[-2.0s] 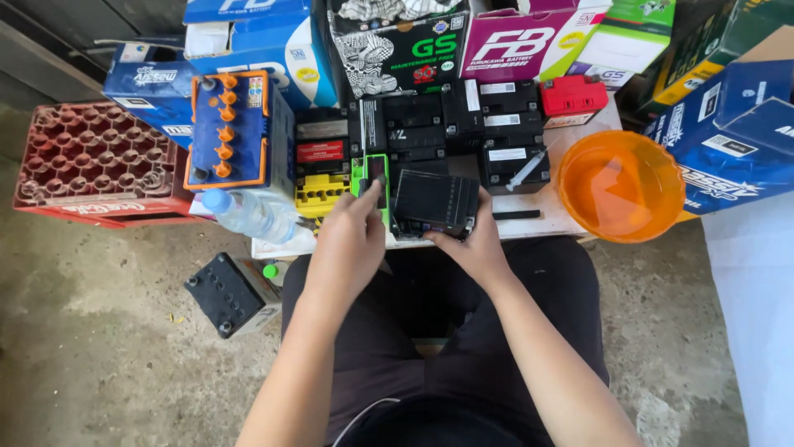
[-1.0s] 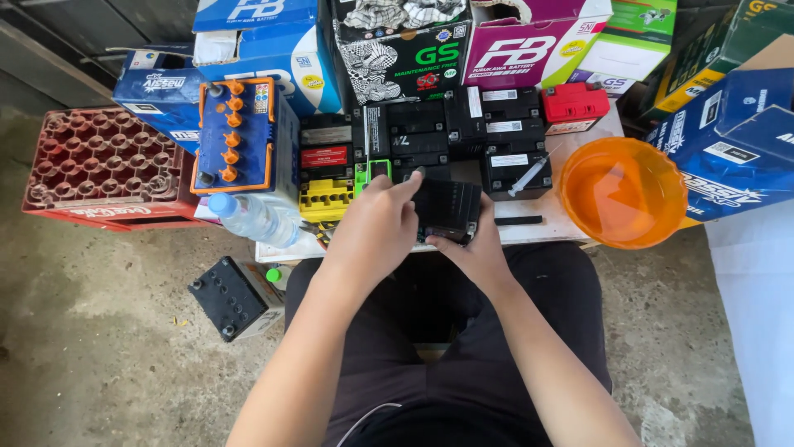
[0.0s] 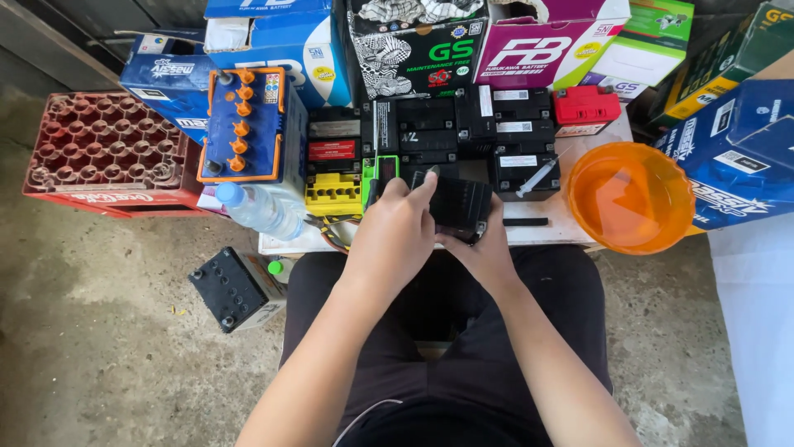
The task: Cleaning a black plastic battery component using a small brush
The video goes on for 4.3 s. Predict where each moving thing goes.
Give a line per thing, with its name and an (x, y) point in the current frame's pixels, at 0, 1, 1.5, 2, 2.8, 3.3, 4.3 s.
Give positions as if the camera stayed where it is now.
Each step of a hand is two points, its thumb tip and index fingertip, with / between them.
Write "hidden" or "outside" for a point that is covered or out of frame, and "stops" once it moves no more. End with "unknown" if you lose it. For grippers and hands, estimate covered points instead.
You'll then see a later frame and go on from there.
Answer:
green and white toothbrush: (433, 173) (439, 175) (455, 179) (453, 179) (421, 168) (434, 174) (458, 179)
left hand: (423, 214)/(436, 176) (435, 213)/(445, 173) (448, 225)/(460, 182) (445, 224)/(456, 183) (414, 207)/(425, 169) (427, 218)/(437, 176) (449, 220)/(462, 184)

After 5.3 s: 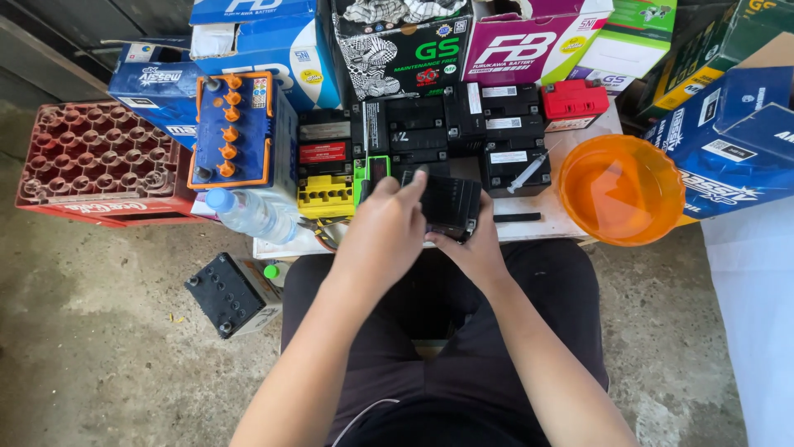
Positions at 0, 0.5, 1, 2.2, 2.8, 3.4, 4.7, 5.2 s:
small black plastic battery: (443, 204) (442, 203) (448, 204) (438, 204) (440, 200) (439, 203) (424, 203) (433, 205)
green and white toothbrush: (422, 173) (412, 169) (440, 174) (397, 210) (390, 206) (416, 190) (477, 245) (475, 229)
left hand: (416, 212)/(428, 174) (402, 207)/(413, 168) (432, 220)/(443, 179) (389, 251)/(403, 209) (386, 247)/(396, 206) (406, 232)/(423, 193) (464, 271)/(429, 230) (431, 242)/(412, 155)
right hand: (425, 242)/(471, 191) (427, 239)/(470, 188) (436, 234)/(472, 190) (425, 239)/(469, 189) (427, 236)/(471, 187) (425, 239)/(469, 190) (467, 300)/(476, 262) (477, 276)/(483, 243)

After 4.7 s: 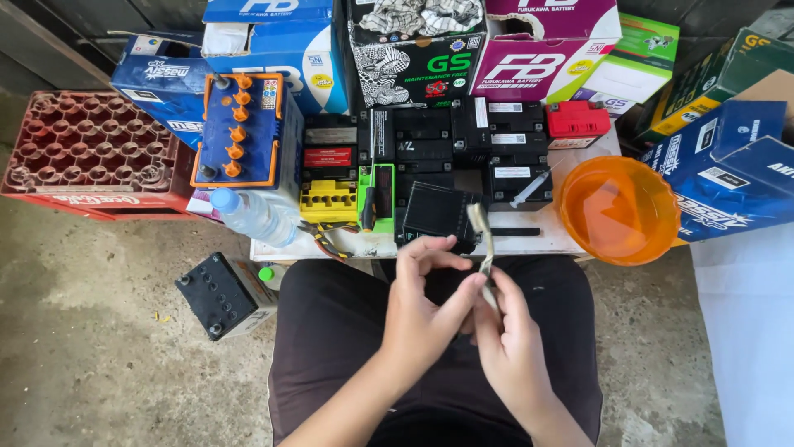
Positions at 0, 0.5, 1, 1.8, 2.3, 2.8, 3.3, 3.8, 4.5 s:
green and white toothbrush: (488, 257) (484, 241) (470, 211) (462, 210) (472, 212) (468, 211) (469, 212) (475, 228) (488, 241)
left hand: (476, 284)/(443, 241) (438, 252)/(424, 165) (457, 244)/(422, 183) stops
right hand: (474, 311)/(483, 274) (485, 288)/(491, 255) (475, 254)/(470, 214) (473, 259)/(463, 213) (478, 261)/(474, 218) (476, 256)/(469, 212) (479, 257)/(470, 213) (485, 281)/(478, 233) (498, 284)/(493, 246)

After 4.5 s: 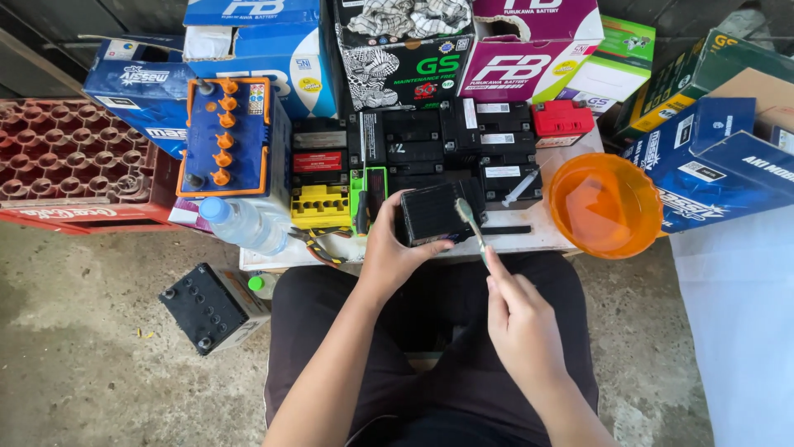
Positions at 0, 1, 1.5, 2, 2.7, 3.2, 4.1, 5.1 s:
green and white toothbrush: (481, 243) (462, 230) (459, 239) (487, 234) (479, 247) (470, 223) (429, 230) (466, 225)
left hand: (450, 247)/(411, 194) (448, 248)/(411, 196) (448, 246)/(411, 195) (448, 248)/(411, 197) (449, 247)/(409, 197) (448, 246)/(408, 196) (445, 246)/(385, 185) (450, 252)/(413, 199)
right hand: (493, 286)/(486, 249) (475, 281)/(468, 235) (472, 291)/(465, 244) (496, 282)/(492, 239) (492, 295)/(484, 254) (479, 270)/(475, 228) (443, 278)/(433, 236) (479, 259)/(466, 220)

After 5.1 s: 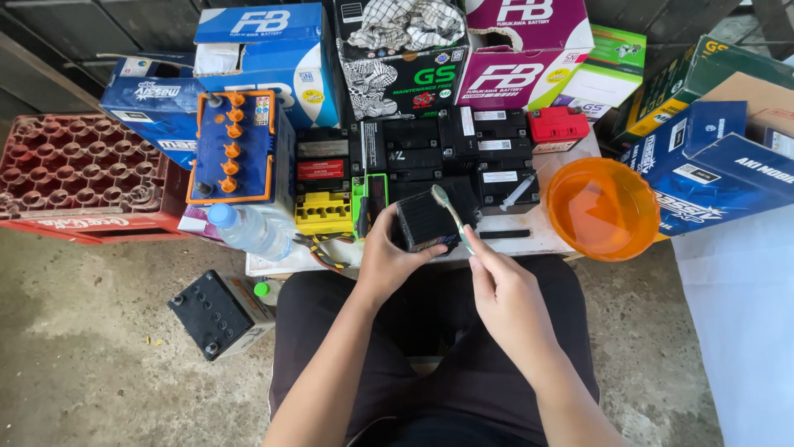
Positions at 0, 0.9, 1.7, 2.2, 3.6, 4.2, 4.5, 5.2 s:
green and white toothbrush: (462, 228) (468, 226) (464, 221) (438, 229) (483, 249) (485, 252) (446, 257) (479, 220)
left hand: (448, 256)/(412, 205) (444, 247)/(436, 176) (435, 249)/(390, 166) (432, 252)/(405, 189) stops
right hand: (475, 261)/(461, 223) (477, 262)/(470, 227) (472, 258)/(465, 219) (451, 271)/(437, 230) (492, 293)/(488, 256) (494, 294)/(491, 259) (460, 298)/(454, 262) (489, 255)/(481, 221)

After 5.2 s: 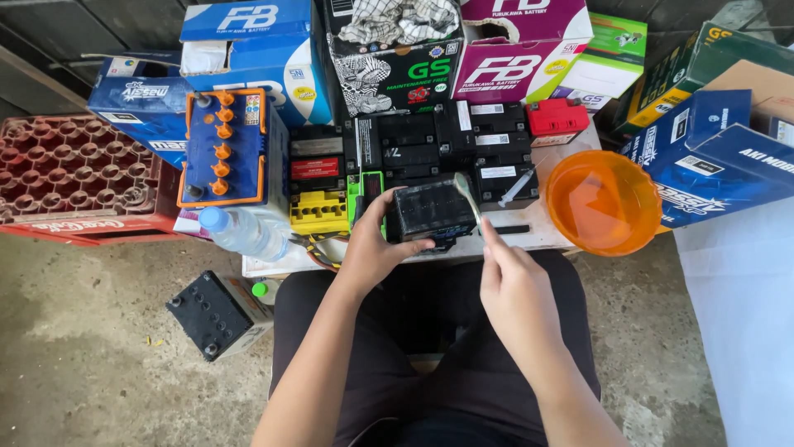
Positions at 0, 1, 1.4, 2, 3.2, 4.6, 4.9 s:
small black plastic battery: (434, 210) (436, 209) (435, 210) (436, 211) (435, 208) (416, 209) (422, 213)
green and white toothbrush: (478, 216) (488, 211) (437, 225) (422, 257) (454, 221) (469, 223) (471, 221)
left hand: (432, 249)/(402, 188) (431, 250)/(401, 189) (431, 250)/(400, 189) (429, 248)/(403, 193) (430, 252)/(398, 193) (426, 246)/(400, 181) (427, 251)/(421, 185)
right hand: (489, 252)/(480, 217) (500, 249)/(490, 211) (455, 265)/(437, 230) (443, 293)/(428, 259) (468, 255)/(456, 220) (481, 257)/(474, 227) (482, 258)/(477, 228)

